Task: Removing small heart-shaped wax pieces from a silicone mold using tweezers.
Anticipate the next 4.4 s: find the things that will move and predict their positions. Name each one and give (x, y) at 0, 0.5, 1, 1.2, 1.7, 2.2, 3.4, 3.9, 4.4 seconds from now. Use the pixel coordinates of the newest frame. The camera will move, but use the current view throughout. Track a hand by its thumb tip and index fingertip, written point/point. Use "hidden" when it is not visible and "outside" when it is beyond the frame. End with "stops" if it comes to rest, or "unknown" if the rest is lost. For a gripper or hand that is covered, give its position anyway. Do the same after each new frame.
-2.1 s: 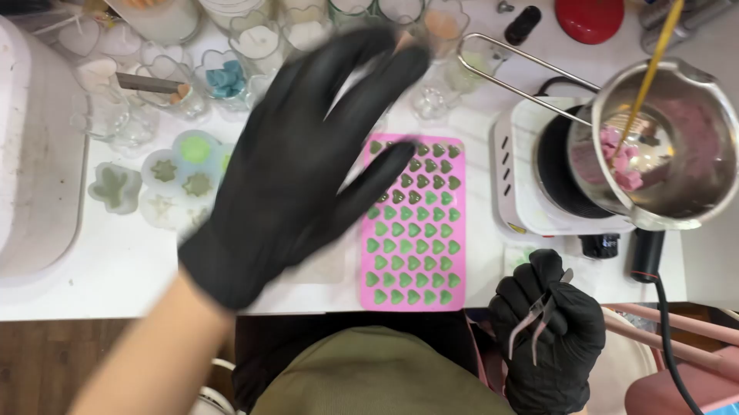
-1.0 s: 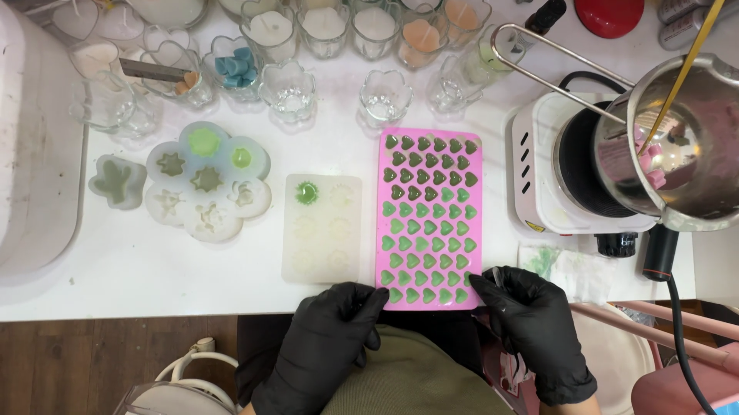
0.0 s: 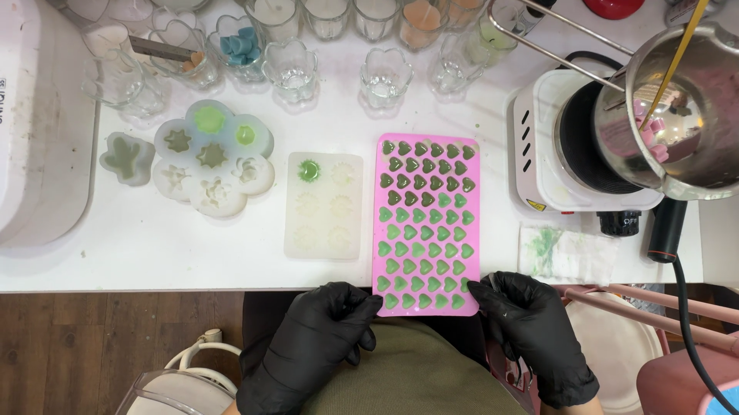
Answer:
metal tweezers: (492, 284) (557, 333) (519, 236) (504, 237) (498, 236) (503, 226) (494, 200) (492, 201) (485, 204)
left hand: (376, 303)/(378, 312) (377, 307)/(376, 314) (256, 220)/(249, 205) (251, 208)/(248, 201) (250, 200)/(243, 192) (283, 195)/(292, 174) (322, 132)/(342, 111) stops
right hand: (480, 292)/(479, 297) (593, 257)/(546, 275) (488, 218)/(493, 207) (480, 216)/(486, 211) (481, 224)/(490, 212) (483, 205)/(494, 204) (470, 184)/(480, 179) (464, 186)/(476, 182) (464, 189)/(478, 189)

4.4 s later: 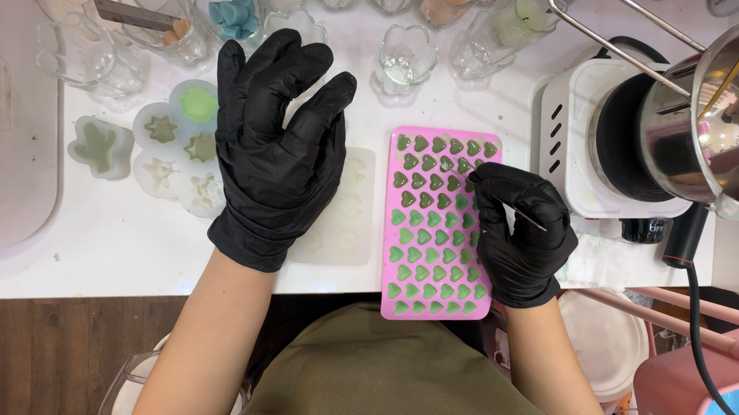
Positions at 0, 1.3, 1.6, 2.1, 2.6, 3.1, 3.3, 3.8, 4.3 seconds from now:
metal tweezers: (509, 207) (514, 217) (514, 208) (514, 205) (522, 205) (488, 208) (502, 202) (497, 187) (498, 190)
left hand: (316, 111)/(348, 86) (317, 112)/(343, 90) (318, 113)/(345, 91) (321, 114)/(349, 92) stops
right hand: (483, 187)/(504, 191) (487, 198)/(504, 198) (484, 187)/(501, 191) (486, 185)/(504, 185) (490, 188)/(510, 183) (458, 192)/(482, 193) (475, 187)/(507, 188) (474, 173)/(486, 171) (477, 178)/(494, 168)

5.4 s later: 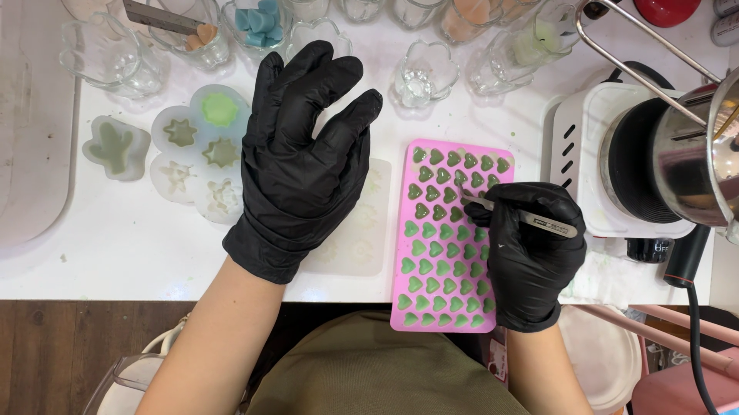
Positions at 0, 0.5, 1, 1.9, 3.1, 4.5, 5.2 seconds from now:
metal tweezers: (518, 214) (503, 201) (501, 197) (499, 200) (490, 195) (492, 199) (482, 196)
right hand: (500, 202)/(525, 202) (475, 190)/(494, 179) (474, 189)/(491, 178) (477, 193)/(491, 182) (468, 191)/(494, 176) (474, 192)/(489, 171) (462, 198)/(489, 184)

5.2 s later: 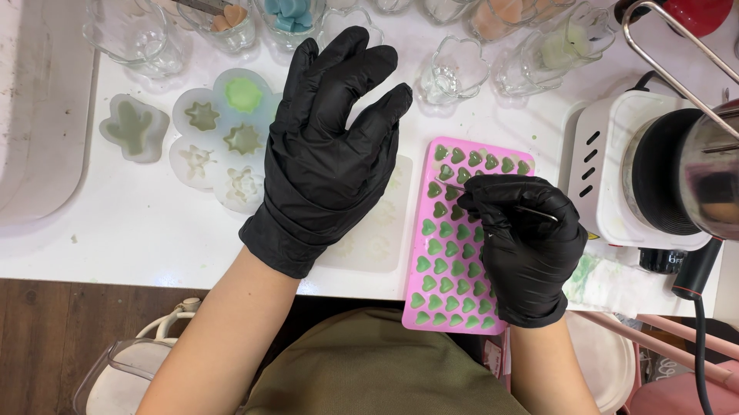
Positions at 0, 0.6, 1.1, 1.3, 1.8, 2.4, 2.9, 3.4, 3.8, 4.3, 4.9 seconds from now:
metal tweezers: (501, 203) (501, 201) (496, 194) (495, 193) (500, 189) (490, 205) (496, 198) (505, 191) (509, 182) (517, 179) (481, 210)
left hand: (374, 122)/(406, 91) (372, 122)/(406, 93) (368, 125)/(401, 101) (370, 126)/(401, 102) (370, 127)/(405, 98) (391, 140)/(402, 118) stops
right hand: (480, 203)/(510, 191) (480, 202)/(507, 193) (480, 195)/(501, 183) (479, 194)/(499, 187) (481, 194)/(514, 179) (482, 215)/(489, 198) (488, 205)/(493, 194) (490, 188)/(509, 181) (484, 180)/(513, 171) (498, 176)/(521, 169) (473, 216)/(480, 207)

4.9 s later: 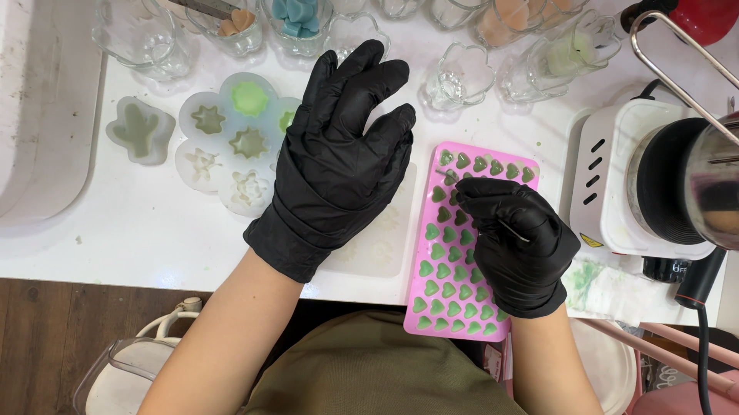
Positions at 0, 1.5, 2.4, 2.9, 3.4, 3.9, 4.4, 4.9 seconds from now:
metal tweezers: (487, 211) (495, 196) (507, 180) (502, 184) (510, 180) (517, 178) (515, 170) (512, 162)
left hand: (398, 135)/(406, 116) (422, 176)/(435, 159) stops
right hand: (479, 217)/(487, 208) (490, 199)/(494, 185) (485, 181)/(511, 163) (482, 187)/(504, 170) (493, 181)/(510, 167) (494, 180)/(516, 166) (499, 174)/(517, 160) (496, 168)/(504, 156)

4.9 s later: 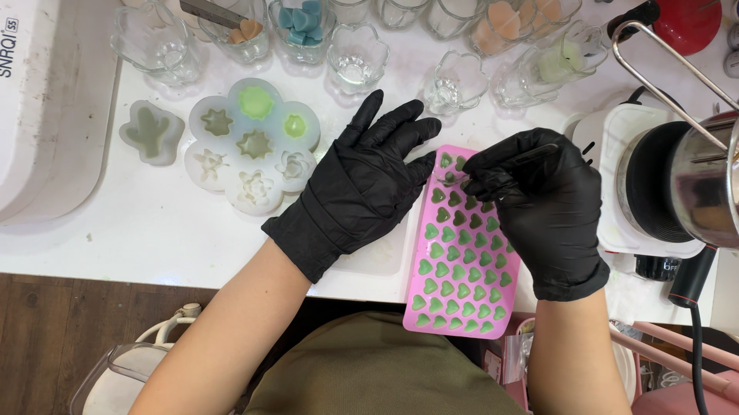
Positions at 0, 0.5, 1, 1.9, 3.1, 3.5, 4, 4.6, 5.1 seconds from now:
metal tweezers: (503, 165) (506, 159) (502, 152) (510, 192) (513, 205) (511, 196) (509, 204) (495, 235) (480, 240)
right hand: (489, 171)/(496, 159) (489, 167)/(498, 151) (487, 171)/(498, 147) (491, 197)/(513, 181) (498, 202)/(514, 194) (500, 189)/(512, 182) (498, 202)/(502, 185) (482, 238)/(489, 214) (483, 258)/(469, 226)

